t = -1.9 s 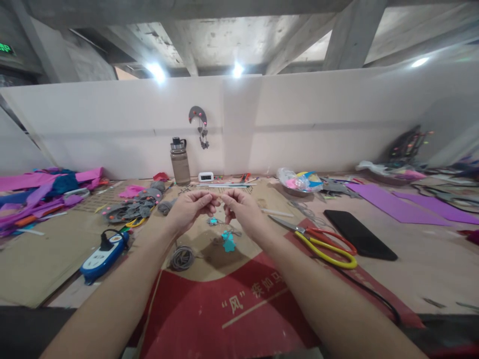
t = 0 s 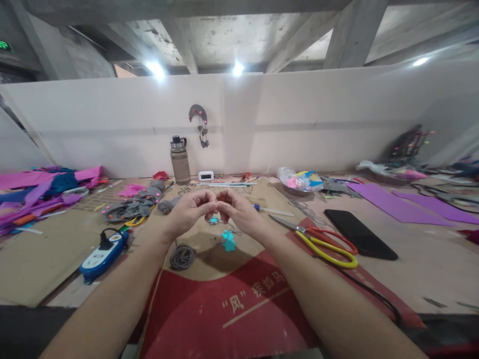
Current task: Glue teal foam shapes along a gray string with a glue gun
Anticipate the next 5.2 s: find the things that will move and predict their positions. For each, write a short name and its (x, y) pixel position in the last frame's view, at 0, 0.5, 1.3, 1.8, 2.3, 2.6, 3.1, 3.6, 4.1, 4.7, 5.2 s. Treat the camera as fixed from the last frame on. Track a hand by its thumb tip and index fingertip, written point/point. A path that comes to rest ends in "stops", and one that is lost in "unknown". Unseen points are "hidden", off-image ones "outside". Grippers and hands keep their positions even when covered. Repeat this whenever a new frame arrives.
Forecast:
left hand: (218, 204)/(214, 208) (216, 195)/(218, 199) (214, 207)/(219, 208) (210, 194)/(214, 207) (208, 192)/(211, 189) (212, 198)/(214, 196) (211, 191)/(212, 197) (220, 200)/(217, 205) (217, 195)/(221, 195) (223, 204)/(219, 205) (222, 200)/(217, 201)
right hand: (216, 201)/(217, 202) (219, 195)/(219, 203) (215, 206)/(216, 205) (215, 205)/(215, 204) (216, 212)/(208, 196) (220, 212)/(209, 199) (221, 200)/(216, 196) (220, 201)/(221, 204) (225, 192)/(223, 199) (222, 200)/(220, 200) (221, 199)/(219, 197)

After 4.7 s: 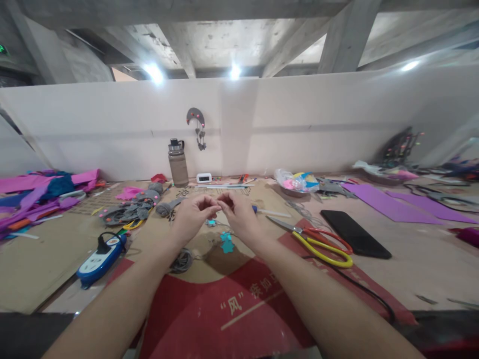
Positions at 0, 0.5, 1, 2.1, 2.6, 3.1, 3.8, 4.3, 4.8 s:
teal foam star: (211, 223) (211, 223) (211, 223) (211, 223) (213, 220) (215, 211) (217, 207) (216, 214) (216, 213)
length of gray string: (213, 242) (213, 242) (213, 242) (213, 242) (216, 240) (221, 229) (230, 226) (222, 234) (222, 229)
left hand: (221, 207)/(217, 207) (219, 203)/(215, 203) (218, 201)/(214, 208) (211, 211)/(210, 213) (210, 222)/(209, 220) (216, 211)/(214, 210) (219, 210)/(214, 209) (218, 207)/(216, 216) (216, 210)/(212, 211)
right hand: (220, 202)/(218, 203) (219, 201)/(217, 199) (215, 202)/(215, 201) (219, 212)/(221, 213) (219, 227)/(217, 223) (219, 207)/(220, 214) (221, 204)/(221, 207) (221, 207)/(217, 211) (222, 204)/(220, 206)

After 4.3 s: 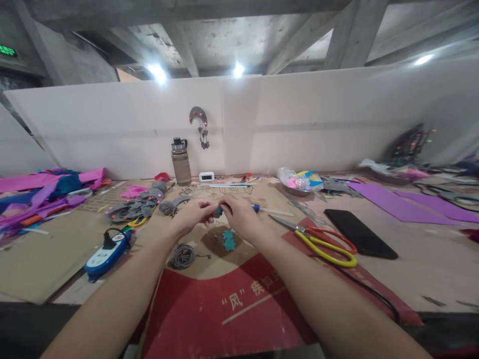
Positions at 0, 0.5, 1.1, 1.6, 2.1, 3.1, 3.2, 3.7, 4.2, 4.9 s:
teal foam star: (218, 211) (217, 211) (208, 199) (198, 194) (198, 193) (194, 194) stops
length of gray string: (224, 231) (224, 226) (221, 220) (205, 219) (201, 218) (202, 216) (201, 216) (203, 215) (202, 214) (198, 216)
blue hot glue gun: (255, 207) (255, 207) (255, 207) (242, 207) (240, 195) (224, 193) (222, 192) (222, 192) (222, 192) (232, 186)
left hand: (220, 204)/(217, 214) (218, 208)/(214, 209) (209, 199)/(207, 196) (199, 193)/(195, 193) (199, 193)/(193, 196) (195, 192)/(190, 196) stops
right hand: (223, 205)/(218, 209) (224, 202)/(221, 204) (221, 201)/(220, 207) (242, 214)/(250, 213) (239, 205)/(242, 206) unknown

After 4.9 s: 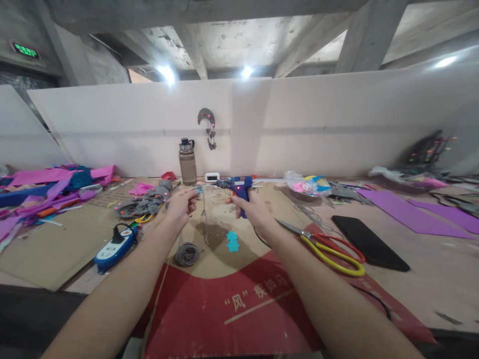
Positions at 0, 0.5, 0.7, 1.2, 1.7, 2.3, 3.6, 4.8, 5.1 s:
teal foam star: (199, 190) (207, 194) (216, 199) (218, 199) (215, 199) (217, 199) (221, 203) (227, 208) (229, 212)
length of gray string: (204, 215) (210, 216) (219, 218) (221, 215) (233, 217) (232, 220) (230, 223) (232, 226) (234, 227)
blue hot glue gun: (239, 187) (250, 212) (261, 210) stops
left hand: (200, 191)/(195, 192) (210, 197)/(204, 196) (219, 202)/(213, 201) (222, 201)/(214, 201) (219, 197)/(212, 198) (218, 200)/(213, 197) (225, 205)/(221, 203) (232, 214)/(230, 211) (232, 218)/(234, 210)
right hand: (234, 198)/(233, 193) (249, 196)/(253, 198) (227, 203)/(231, 190) (228, 204)/(230, 202) (232, 204)/(229, 201) (228, 200)/(229, 207) (232, 197)/(232, 201) (228, 198)/(230, 210) (230, 196)/(235, 212)

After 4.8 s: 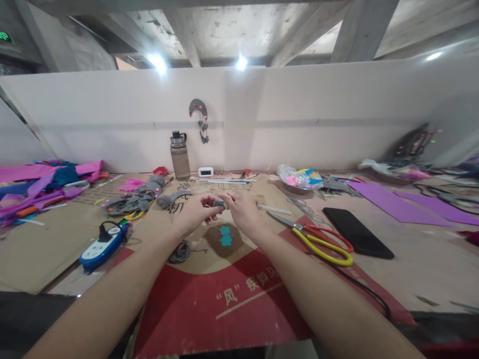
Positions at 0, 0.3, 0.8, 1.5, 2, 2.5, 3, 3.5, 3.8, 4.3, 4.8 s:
length of gray string: (225, 221) (226, 222) (226, 223) (225, 223) (226, 224) (222, 209) (224, 207) (231, 227) (231, 228) (231, 228) (229, 224)
left hand: (224, 209)/(222, 206) (224, 213)/(226, 206) (225, 206)/(223, 206) (224, 204)/(222, 207) (222, 202)/(219, 204) (218, 198)/(212, 203) (219, 199)/(215, 200) (223, 202)/(221, 203) (224, 204)/(223, 207) (223, 203)/(224, 206) (218, 198)/(215, 202)

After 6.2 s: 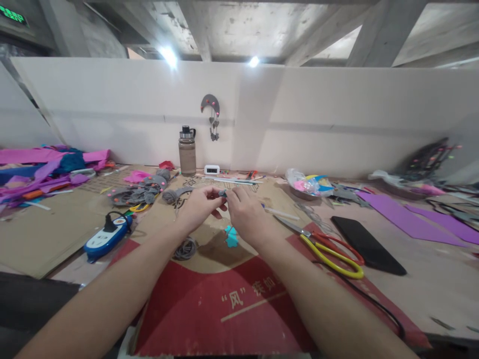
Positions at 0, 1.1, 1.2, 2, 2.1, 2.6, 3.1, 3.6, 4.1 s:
length of gray string: (226, 228) (237, 224) (236, 224) (233, 226) (233, 226) (230, 225) (231, 225) (231, 225) (235, 226)
right hand: (230, 202)/(224, 200) (232, 195)/(231, 196) (232, 195)/(231, 196) (232, 196)/(232, 201) (232, 196)/(230, 202) (230, 196)/(231, 205) (230, 198)/(231, 206) (228, 198)/(229, 206) (233, 196)/(233, 204)

